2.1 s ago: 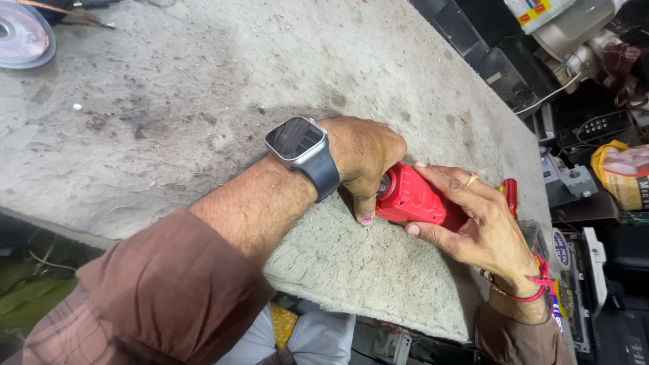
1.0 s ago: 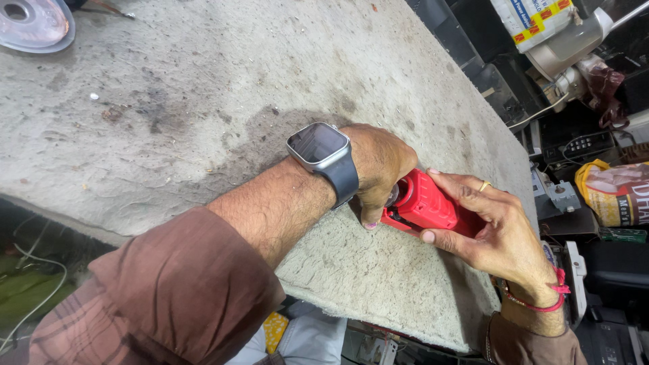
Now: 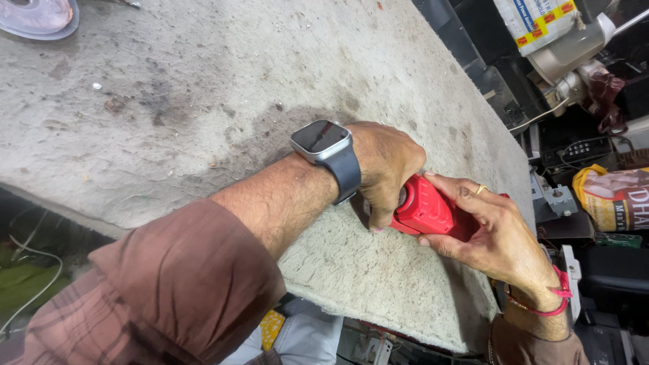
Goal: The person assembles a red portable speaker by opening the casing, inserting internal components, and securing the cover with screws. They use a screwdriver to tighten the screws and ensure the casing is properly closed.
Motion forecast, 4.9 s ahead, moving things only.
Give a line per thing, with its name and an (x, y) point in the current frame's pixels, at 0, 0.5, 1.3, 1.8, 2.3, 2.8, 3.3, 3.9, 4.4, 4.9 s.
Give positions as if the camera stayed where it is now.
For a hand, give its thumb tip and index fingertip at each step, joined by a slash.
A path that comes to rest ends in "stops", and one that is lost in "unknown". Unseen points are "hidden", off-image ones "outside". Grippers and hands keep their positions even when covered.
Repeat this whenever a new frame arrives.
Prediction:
red speaker body: (414, 225) (439, 217) (446, 218) (448, 218) (449, 217) (448, 217) (447, 212) (424, 210) (414, 211) (412, 213)
red speaker cover: (434, 210) (465, 196) (461, 195) (467, 195) (467, 198) (468, 207) (479, 205) (488, 215) (477, 213) (479, 210)
left hand: (369, 234)/(389, 192) (399, 224)/(391, 195) (406, 229)/(386, 192) (419, 224)/(394, 185) (425, 223)/(403, 185) (414, 225)/(415, 183) (414, 219)/(406, 181) (391, 207)/(382, 178) (384, 189)/(375, 176) (384, 189)/(367, 174)
right hand: (425, 249)/(429, 181) (469, 231)/(459, 169) (470, 221)/(451, 169) (475, 220)/(457, 167) (460, 228)/(464, 165) (452, 241)/(469, 171) (463, 230)/(487, 164) (515, 212)/(475, 176) (486, 221)/(461, 176) (474, 226)/(461, 170)

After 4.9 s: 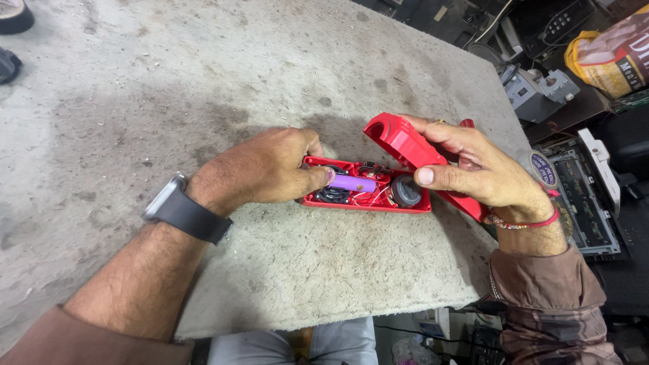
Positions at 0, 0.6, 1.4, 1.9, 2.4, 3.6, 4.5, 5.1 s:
red speaker body: (365, 187) (363, 190) (353, 193) (354, 194) (352, 195) (360, 189) (350, 190) (361, 188)
red speaker cover: (421, 159) (402, 161) (371, 175) (374, 176) (373, 175) (372, 171) (363, 175) (389, 176)
left hand: (326, 177)/(309, 167) (330, 137)/(316, 151) (327, 138)/(321, 143) (352, 120)/(339, 148) (362, 115)/(338, 159) (321, 213)/(321, 166) (318, 214)/(314, 169) (351, 181)/(367, 168)
right hand: (418, 179)/(392, 124) (396, 203)/(377, 129) (372, 217)/(352, 146) (373, 216)/(357, 150) (372, 214)/(358, 148) (370, 211)/(360, 144) (357, 211)/(352, 142) (378, 218)/(380, 143)

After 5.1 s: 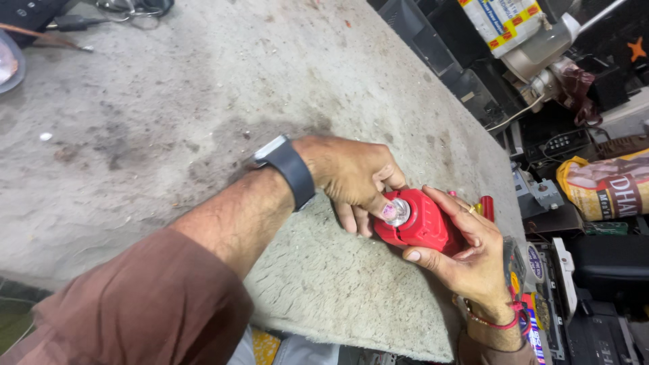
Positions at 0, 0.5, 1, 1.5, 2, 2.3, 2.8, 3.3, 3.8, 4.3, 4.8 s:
red speaker body: (396, 225) (409, 228) (405, 242) (399, 251) (388, 263) (396, 267) (404, 260) (409, 243) (412, 213) (436, 204) (431, 198)
red speaker cover: (426, 223) (446, 237) (441, 252) (431, 264) (406, 296) (422, 287) (423, 279) (409, 249) (407, 220) (423, 223) (422, 219)
left hand: (396, 216)/(404, 209) (438, 232)/(441, 197) (422, 245)/(428, 230) (412, 257)/(412, 252) (403, 287)/(394, 275) (407, 283)/(409, 274) (402, 264)/(413, 223) (404, 251)/(394, 194) (366, 212)/(380, 142) (360, 232)/(375, 187) (391, 210)/(433, 151)
right hand: (402, 258)/(427, 191) (407, 271)/(441, 202) (410, 278)/(436, 211) (417, 292)/(422, 221) (402, 298)/(412, 251) (413, 313)/(418, 247) (402, 310)/(415, 233) (398, 307)/(423, 209) (450, 248)/(482, 193) (488, 235)/(500, 195) (448, 239)/(483, 192)

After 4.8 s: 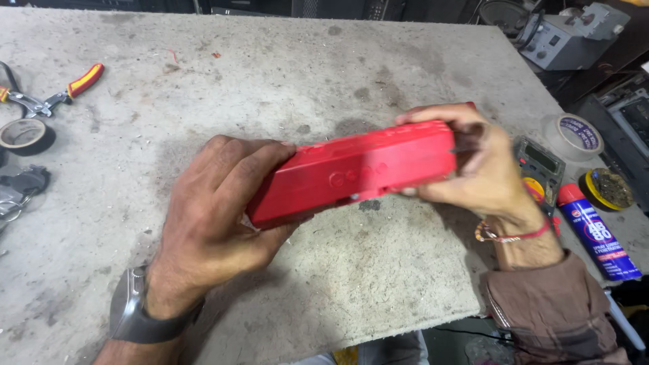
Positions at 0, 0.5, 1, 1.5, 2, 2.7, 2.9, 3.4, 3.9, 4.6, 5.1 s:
red speaker body: (350, 171) (331, 158) (323, 171) (333, 210) (335, 209) (333, 212) (333, 224) (343, 247) (337, 258) (351, 238) (351, 238)
red speaker cover: (353, 197) (335, 183) (326, 188) (333, 199) (334, 197) (328, 202) (331, 217) (343, 256) (337, 263) (350, 227) (350, 227)
left hand: (306, 212)/(291, 147) (283, 218)/(273, 149) (280, 217)/(268, 169) (302, 207)/(280, 194) (294, 247)/(285, 191) (321, 245)/(301, 191) (313, 249)/(296, 202) (313, 300)/(305, 223) (264, 178)/(260, 166) (258, 143)/(258, 150) (270, 142)/(269, 143)
right hand: (412, 189)/(419, 123) (397, 201)/(393, 136) (378, 180)/(367, 146) (386, 166)/(394, 189) (386, 165)/(396, 133) (358, 232)/(345, 170) (361, 249)/(347, 189) (382, 285)/(359, 216) (389, 293)/(348, 220) (322, 161)/(319, 155) (300, 152)/(303, 150)

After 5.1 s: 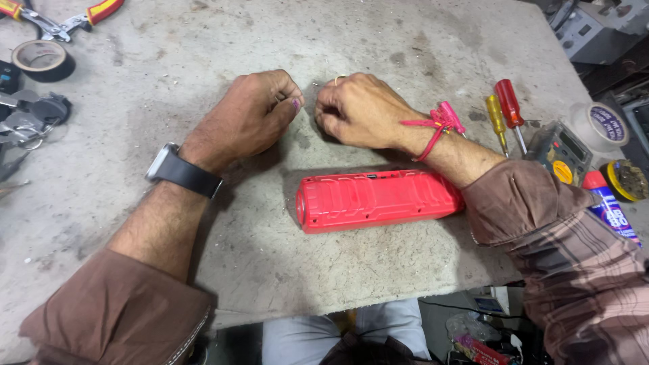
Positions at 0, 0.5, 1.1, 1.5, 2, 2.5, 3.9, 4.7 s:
red speaker body: (380, 205) (380, 205) (380, 205) (380, 205) (380, 205) (380, 205) (380, 205) (401, 195)
red speaker cover: (380, 195) (380, 195) (380, 195) (380, 195) (380, 195) (380, 195) (380, 195) (411, 187)
small pink screwdriver: (451, 117) (451, 117) (451, 117) (451, 117) (451, 117) (451, 117) (451, 117) (487, 92)
tiny metal screw: hidden (413, 213) (400, 227) (419, 215) (442, 201) (442, 196) (436, 194) (429, 193)
left hand: (299, 99)/(297, 102) (378, 185)/(378, 179) (348, 145)/(341, 139) (352, 169)/(356, 165) (327, 153)/(333, 152) (327, 159)/(329, 159) (274, 209)/(292, 190) (396, 217)/(403, 168)
right hand: (326, 116)/(329, 114) (430, 214)/(429, 204) (411, 238)/(415, 228) (400, 231)/(407, 224) (450, 204)/(455, 195) (448, 200)/(453, 190) (441, 200)/(442, 184) (479, 105)/(498, 58)

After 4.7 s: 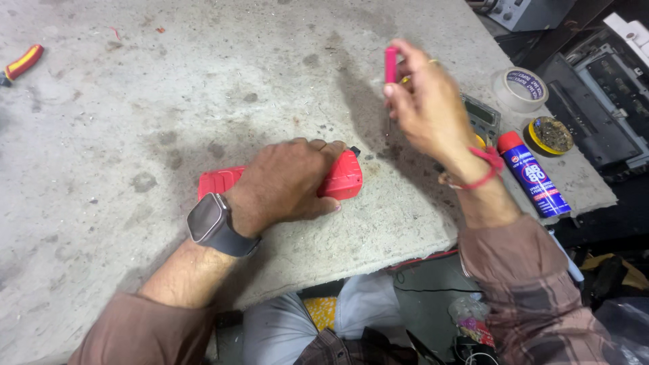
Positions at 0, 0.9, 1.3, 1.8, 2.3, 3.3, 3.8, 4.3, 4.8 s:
red speaker body: (330, 186) (337, 191) (337, 191) (337, 193) (340, 192) (339, 192) (307, 183) (286, 194) (288, 190)
red speaker cover: (335, 176) (341, 181) (341, 182) (341, 185) (343, 185) (343, 182) (302, 169) (279, 182) (278, 177)
small pink screwdriver: (390, 76) (376, 164) (377, 157) (384, 158) (381, 163) (384, 156) (335, 124) (222, 181) (207, 179)
left hand: (331, 208)/(330, 160) (338, 210)/(338, 157) (336, 209)/(335, 159) (339, 210)/(341, 156) (340, 212)/(340, 159) (341, 210)/(341, 156) (242, 230)/(226, 149) (262, 223)/(240, 155) (262, 220)/(245, 152)
right hand: (390, 89)/(395, 44) (373, 183)/(377, 137) (377, 167)/(381, 126) (373, 171)/(378, 126) (370, 176)/(375, 132) (385, 163)/(393, 140) (352, 108)/(364, 75) (235, 177)/(219, 150) (228, 177)/(189, 140)

